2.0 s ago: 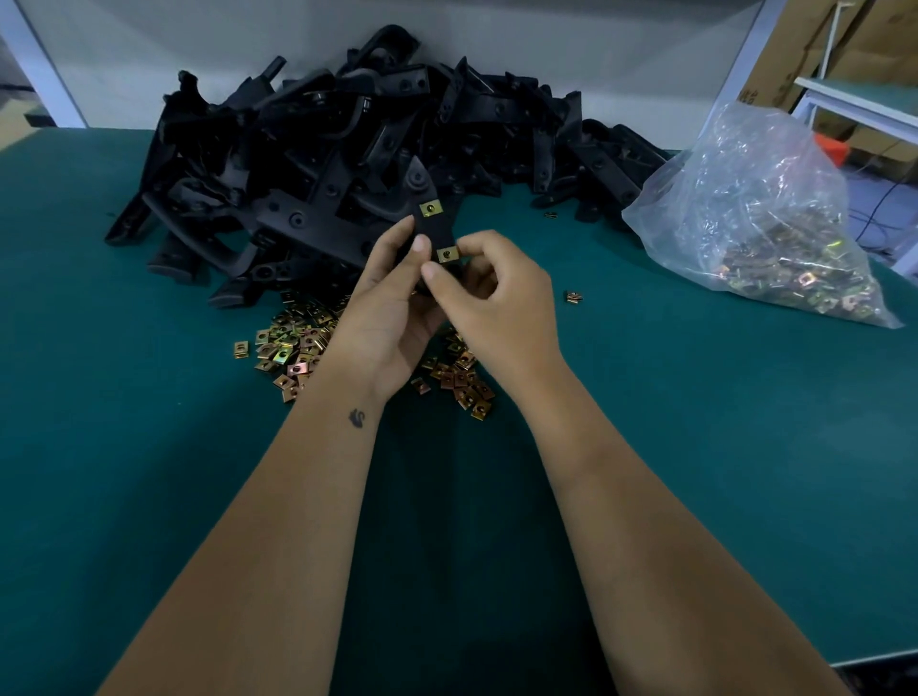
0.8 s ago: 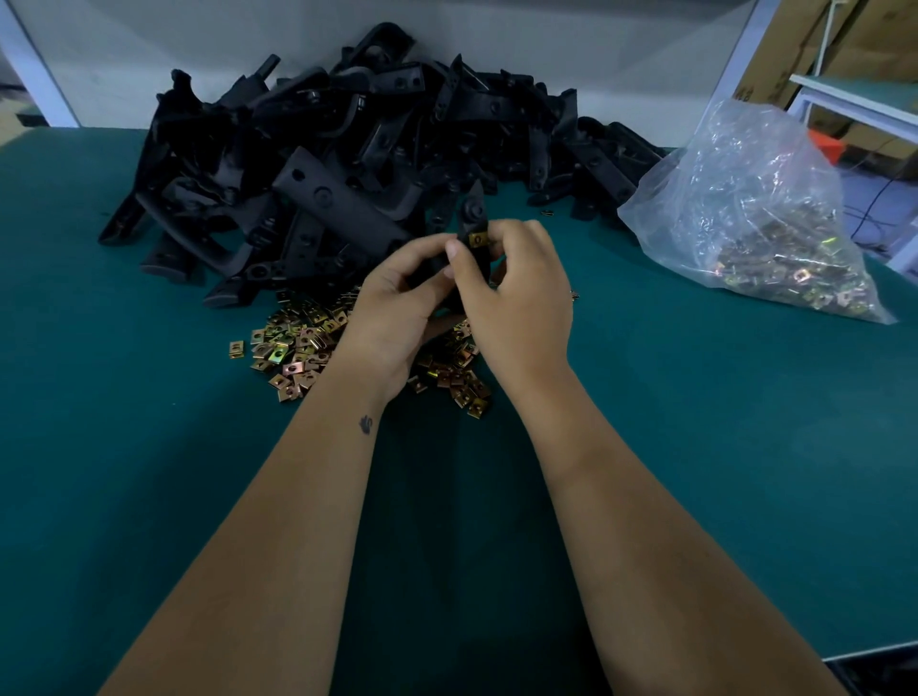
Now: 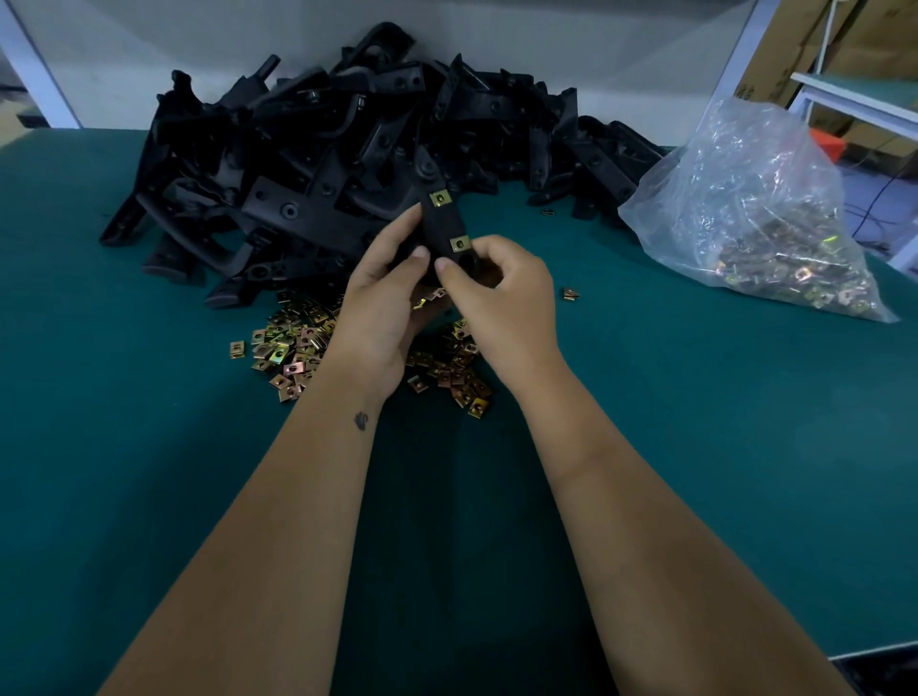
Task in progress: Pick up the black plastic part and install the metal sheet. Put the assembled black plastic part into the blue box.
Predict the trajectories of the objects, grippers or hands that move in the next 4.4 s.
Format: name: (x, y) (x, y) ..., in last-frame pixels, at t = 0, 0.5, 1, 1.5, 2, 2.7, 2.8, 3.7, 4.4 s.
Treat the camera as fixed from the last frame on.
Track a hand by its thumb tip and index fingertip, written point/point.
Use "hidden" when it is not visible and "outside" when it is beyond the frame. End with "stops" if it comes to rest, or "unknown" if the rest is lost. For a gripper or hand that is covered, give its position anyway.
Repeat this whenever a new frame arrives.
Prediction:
black plastic bracket: (435, 241) (436, 249) (460, 259) (795, 318) outside outside outside hidden hidden
brass-colored metal clip: (460, 244) (494, 213) (530, 234) outside hidden hidden hidden hidden hidden
brass-colored metal clip: (440, 198) (467, 183) (503, 198) hidden hidden hidden hidden hidden hidden
left hand: (423, 255)/(431, 209) (395, 254)/(338, 205) (405, 238)/(407, 234) (741, 287)/(743, 274) outside outside outside (410, 300)/(446, 292) (382, 290)/(369, 277)
right hand: (440, 260)/(442, 266) (472, 237)/(479, 238) (478, 253)/(483, 249) (800, 310)/(827, 314) outside outside outside (472, 264)/(453, 257) (458, 276)/(440, 280)

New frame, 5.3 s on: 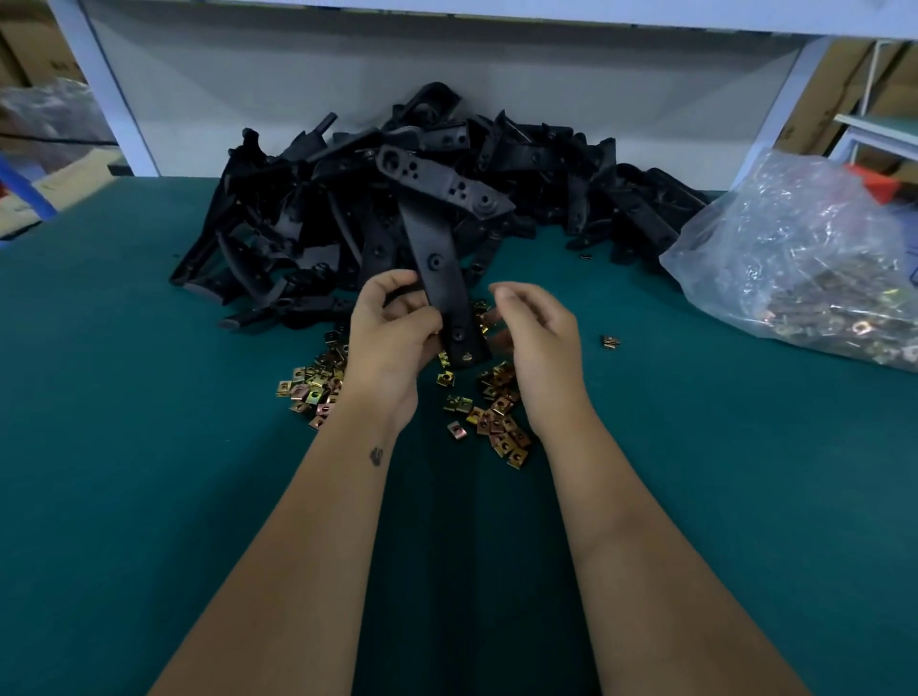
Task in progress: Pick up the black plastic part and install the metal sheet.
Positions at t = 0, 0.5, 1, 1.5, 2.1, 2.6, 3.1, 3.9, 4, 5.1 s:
black plastic bracket: (430, 237) (384, 213) (411, 258) (407, 304) (422, 311) (445, 317) (451, 314) (454, 313) (457, 316) (449, 314)
brass-colored metal clip: hidden hidden hidden hidden hidden (483, 321) (498, 298) (492, 302) (492, 304) (497, 309)
left hand: (435, 318)/(423, 277) (378, 291)/(411, 264) (437, 277)/(403, 255) (402, 326)/(383, 278) (413, 328)/(408, 272) (430, 332)/(432, 267) (433, 328)/(434, 263) (434, 327)/(438, 263) (438, 330)/(442, 266) (445, 327)/(437, 265)
right hand: (496, 290)/(486, 290) (558, 269)/(522, 281) (449, 352)/(449, 335) (489, 356)/(461, 346) (458, 362)/(469, 363) (482, 331)/(479, 317) (488, 317)/(500, 283) (495, 309)/(495, 291) (496, 308)/(500, 291) (460, 298)/(486, 317)

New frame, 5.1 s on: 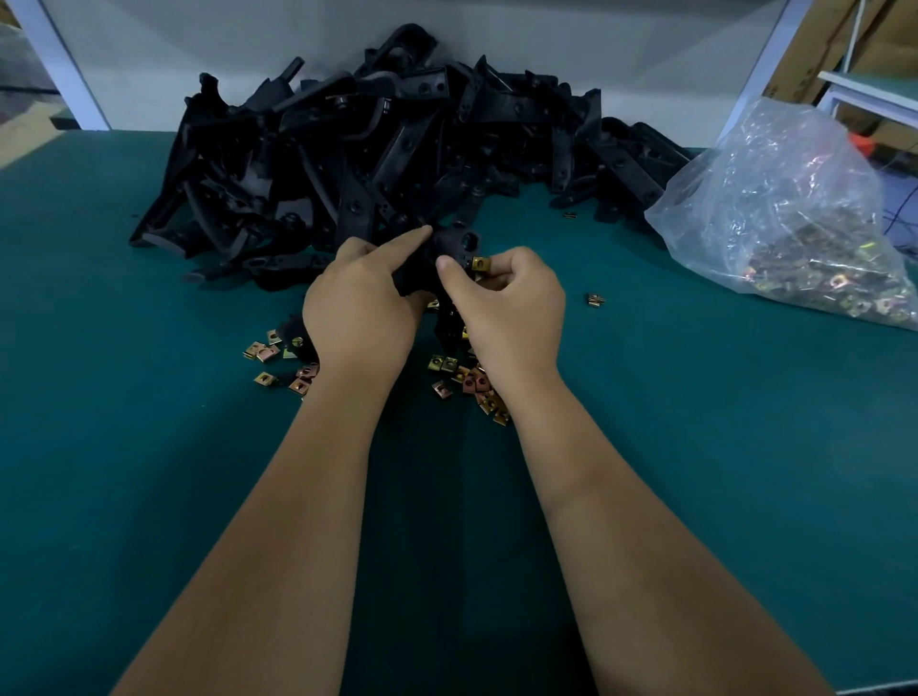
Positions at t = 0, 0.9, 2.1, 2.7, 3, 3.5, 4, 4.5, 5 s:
black plastic bracket: (430, 270) (433, 272) (410, 254) (411, 253) (411, 254) (411, 252) (409, 247) stops
brass-colored metal clip: (480, 264) (475, 265) (433, 229) (432, 229) (433, 229) (433, 228) (428, 223) stops
brass-colored metal clip: hidden hidden hidden hidden (476, 259) (477, 249) (461, 249) (450, 271) (445, 268)
left hand: (427, 285)/(417, 220) (432, 286)/(422, 224) (399, 268)/(375, 211) (399, 267)/(375, 213) (399, 267)/(375, 213) (399, 265)/(376, 213) (399, 263)/(373, 210) stops
right hand: (441, 253)/(470, 273) (451, 254)/(489, 306) (428, 344)/(452, 349) (437, 315)/(444, 317) (476, 273)/(475, 244) (478, 263)/(473, 242) (467, 264)/(463, 235) (457, 265)/(456, 267) (449, 263)/(457, 271)

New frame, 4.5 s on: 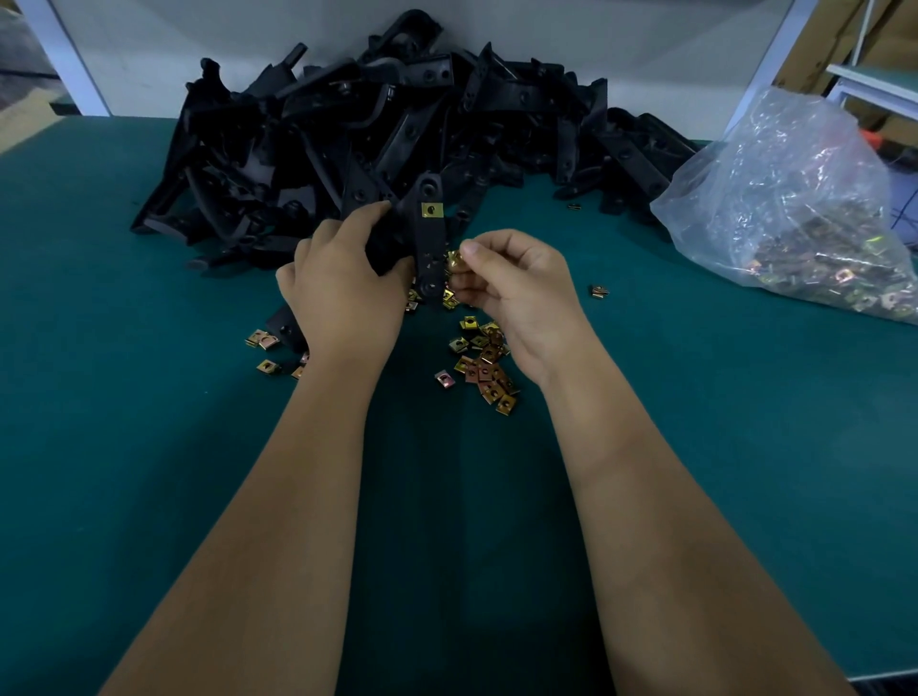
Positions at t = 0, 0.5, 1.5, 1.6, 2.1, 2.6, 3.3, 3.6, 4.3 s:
black plastic bracket: (412, 235) (410, 232) (409, 231) (406, 228) (409, 231) (413, 234) (445, 189) (361, 196) (400, 223)
brass-colored metal clip: (432, 209) (431, 206) (430, 205) (427, 203) (431, 207) (440, 211) (490, 163) (378, 129) (391, 146)
brass-colored metal clip: (455, 260) (450, 257) (443, 256) (440, 254) (448, 259) (443, 263) (508, 213) (324, 133) (356, 183)
left hand: (402, 250)/(376, 196) (399, 246)/(373, 192) (401, 243)/(375, 188) (396, 238)/(370, 185) (399, 246)/(371, 187) (401, 248)/(378, 185) (425, 222)/(416, 204) (387, 220)/(369, 225) (454, 227)/(457, 226)
right hand: (461, 254)/(461, 256) (453, 251)/(461, 260) (438, 263)/(439, 249) (438, 259)/(439, 250) (412, 257)/(440, 271) (415, 252)/(439, 275) (492, 215)/(507, 206) (472, 228)/(465, 236) (474, 234)/(483, 248)

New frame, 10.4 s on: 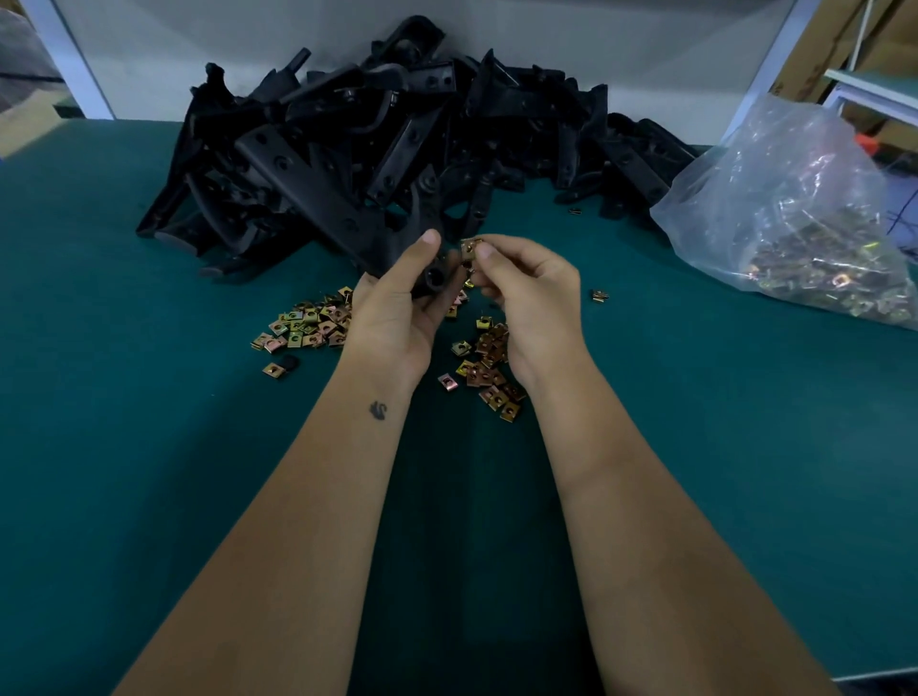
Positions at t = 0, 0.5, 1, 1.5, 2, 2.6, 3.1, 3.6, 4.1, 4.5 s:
black plastic bracket: (373, 237) (371, 239) (369, 238) (402, 250) (407, 244) (416, 245) (422, 255) stops
brass-colored metal clip: (469, 250) (460, 249) (477, 237) (490, 228) (483, 232) (492, 232) (496, 234) (501, 235) (491, 240) (491, 238)
left hand: (437, 239)/(422, 246) (455, 256)/(423, 238) (437, 235)/(418, 235) (450, 241)/(449, 247) (458, 251)/(454, 246) (471, 258)/(469, 244) (486, 285)/(484, 251) stops
right hand: (478, 252)/(472, 241) (478, 257)/(468, 253) (484, 248)/(481, 241) (491, 247)/(495, 234) (487, 246)/(488, 230) (490, 243)/(492, 227) (460, 237)/(483, 234) (463, 231)/(485, 236) (461, 231)/(474, 248) (466, 228)/(475, 261)

